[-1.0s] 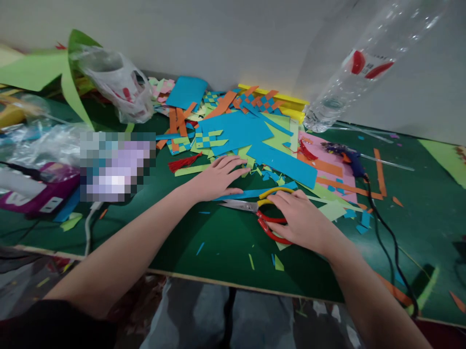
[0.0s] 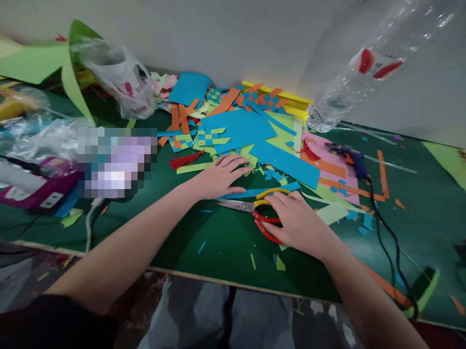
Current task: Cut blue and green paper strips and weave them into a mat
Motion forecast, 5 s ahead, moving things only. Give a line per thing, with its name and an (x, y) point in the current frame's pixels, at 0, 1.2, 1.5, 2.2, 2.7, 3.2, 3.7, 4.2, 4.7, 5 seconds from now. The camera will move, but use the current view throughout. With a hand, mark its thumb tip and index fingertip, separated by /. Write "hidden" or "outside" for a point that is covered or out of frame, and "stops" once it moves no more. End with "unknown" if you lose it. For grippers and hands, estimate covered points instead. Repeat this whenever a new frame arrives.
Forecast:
red and yellow scissors: (257, 208) (313, 174) (328, 170) (329, 176) (351, 191) stops
wide blue paper piece: (285, 163) (285, 163) (285, 163) (285, 163) (288, 163) (285, 161) (288, 149) (286, 136) (260, 141) (276, 123)
left hand: (246, 190)/(252, 169) (242, 196)/(249, 168) (239, 207)/(249, 180) (236, 193)/(226, 192) (242, 205)/(244, 194) (244, 202)/(240, 197) (244, 201)/(239, 196) (244, 202)/(237, 197) (244, 201)/(238, 195) (240, 178)/(241, 172)
right hand: (261, 219)/(263, 206) (310, 187)/(315, 170) (322, 181)/(336, 172) (320, 178)/(331, 169) (295, 182)/(298, 171) (296, 178)/(293, 178) (304, 173)/(298, 176) (306, 164)/(302, 168) (292, 148)/(288, 149) (300, 123)/(297, 124)

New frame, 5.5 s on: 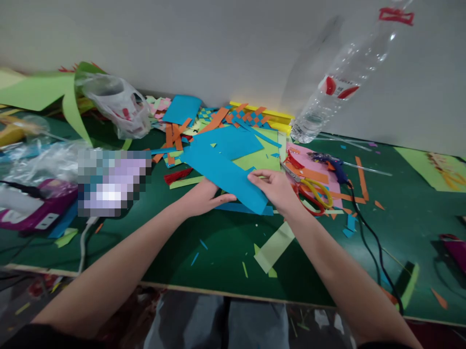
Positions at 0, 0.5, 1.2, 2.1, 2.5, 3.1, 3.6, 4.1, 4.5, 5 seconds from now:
wide blue paper piece: (224, 173) (219, 172) (215, 176) (241, 177) (269, 184) (293, 196) (295, 196) (295, 196) (298, 196) (306, 202)
left hand: (236, 197)/(239, 185) (239, 195)/(242, 165) (245, 192)/(236, 166) (224, 172)/(216, 169) (238, 184)/(230, 183) (249, 194)/(244, 195) stops
right hand: (246, 175)/(246, 176) (249, 190)/(248, 186) (258, 193)/(258, 193) (281, 179)/(281, 182) (281, 186)/(278, 181) (260, 195)/(261, 190) (262, 193)/(264, 191) (262, 193)/(264, 194) (261, 193)/(264, 194) (250, 194)/(252, 206)

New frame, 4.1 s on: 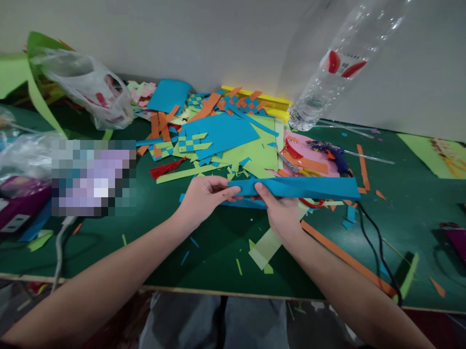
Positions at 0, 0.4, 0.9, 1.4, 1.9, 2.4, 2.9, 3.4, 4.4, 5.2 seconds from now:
wide blue paper piece: (293, 187) (296, 187) (305, 194) (301, 183) (302, 201) (281, 178) (283, 179) (255, 172) (198, 167) (205, 152)
left hand: (242, 190)/(236, 190) (241, 189)/(235, 194) (241, 188)/(235, 192) (239, 190)/(236, 194) (242, 197)/(240, 201) (240, 198)/(234, 200) (243, 199)/(238, 201) (233, 191)/(228, 197) (232, 178)/(226, 175) (232, 180)/(226, 183)
right hand: (257, 185)/(259, 187) (256, 185)/(259, 186) (243, 187)/(246, 199) (236, 181)/(244, 195) (238, 185)/(239, 196) (244, 183)/(251, 192) (242, 188)/(251, 197) (290, 155)/(293, 165) (247, 187)/(246, 183) (238, 199)/(241, 204)

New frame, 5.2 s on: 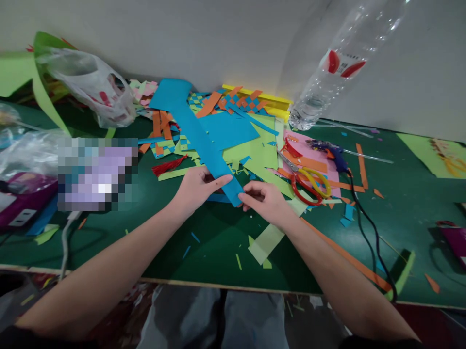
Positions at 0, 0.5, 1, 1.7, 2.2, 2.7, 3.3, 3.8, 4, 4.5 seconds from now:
wide blue paper piece: (206, 150) (240, 138) (242, 139) (241, 154) (233, 159) (215, 189) (254, 150) (242, 167) (234, 167) (269, 177)
left hand: (232, 177)/(226, 181) (239, 189)/(232, 189) (239, 191)/(231, 190) (240, 195)/(236, 193) (236, 182)/(222, 192) (200, 148)/(190, 160) (205, 150)/(202, 159) (241, 193)/(247, 176) (220, 164)/(222, 163) (236, 182)/(228, 176)
right hand: (238, 196)/(241, 201) (238, 192)/(244, 197) (237, 190)/(240, 194) (236, 193)/(242, 199) (235, 206)/(242, 208) (237, 232)/(252, 232) (293, 157)/(307, 174) (285, 169)/(288, 174) (284, 169)/(291, 176) (255, 178)/(261, 176)

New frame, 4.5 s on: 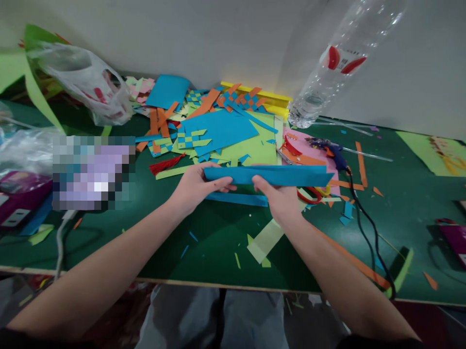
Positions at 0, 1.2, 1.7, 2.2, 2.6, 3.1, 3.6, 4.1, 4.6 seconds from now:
wide blue paper piece: (268, 175) (275, 179) (277, 179) (280, 177) (283, 175) (280, 179) (251, 165) (225, 159) (197, 167)
left hand: (234, 180)/(227, 175) (239, 188)/(236, 189) (239, 186)/(235, 190) (241, 192)/(236, 194) (243, 189)/(239, 194) (240, 191)/(236, 197) (221, 176)/(216, 182) (192, 146)/(183, 155) (239, 186)/(229, 196)
right hand: (254, 177)/(260, 174) (247, 179)/(258, 181) (247, 180)/(257, 179) (251, 177)/(258, 182) (252, 177)/(255, 175) (257, 172)/(254, 177) (278, 156)/(284, 172) (259, 170)/(258, 174) (244, 184)/(243, 188)

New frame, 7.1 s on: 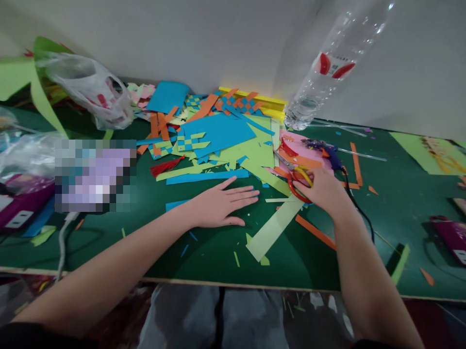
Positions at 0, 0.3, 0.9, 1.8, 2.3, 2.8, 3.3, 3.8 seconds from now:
red and yellow scissors: (293, 174) (297, 171) (287, 180) (279, 195) (274, 195) (266, 196) (274, 196) (269, 195)
wide blue paper piece: (177, 206) (231, 193) (233, 190) (235, 193) (233, 194) (232, 194) (238, 195) (230, 195)
left hand: (246, 225)/(262, 200) (230, 198)/(242, 177) (235, 197)/(244, 176) (229, 193)/(247, 187) (226, 189)/(247, 184) (227, 190)/(247, 184) (235, 185)/(247, 180) (227, 189)/(243, 189)
right hand: (293, 181)/(303, 178) (300, 179)/(309, 172) (292, 200)/(292, 175) (287, 203)/(278, 184) (284, 206)/(275, 186) (278, 206)/(270, 187) (285, 205)/(277, 186) (281, 208)/(274, 186)

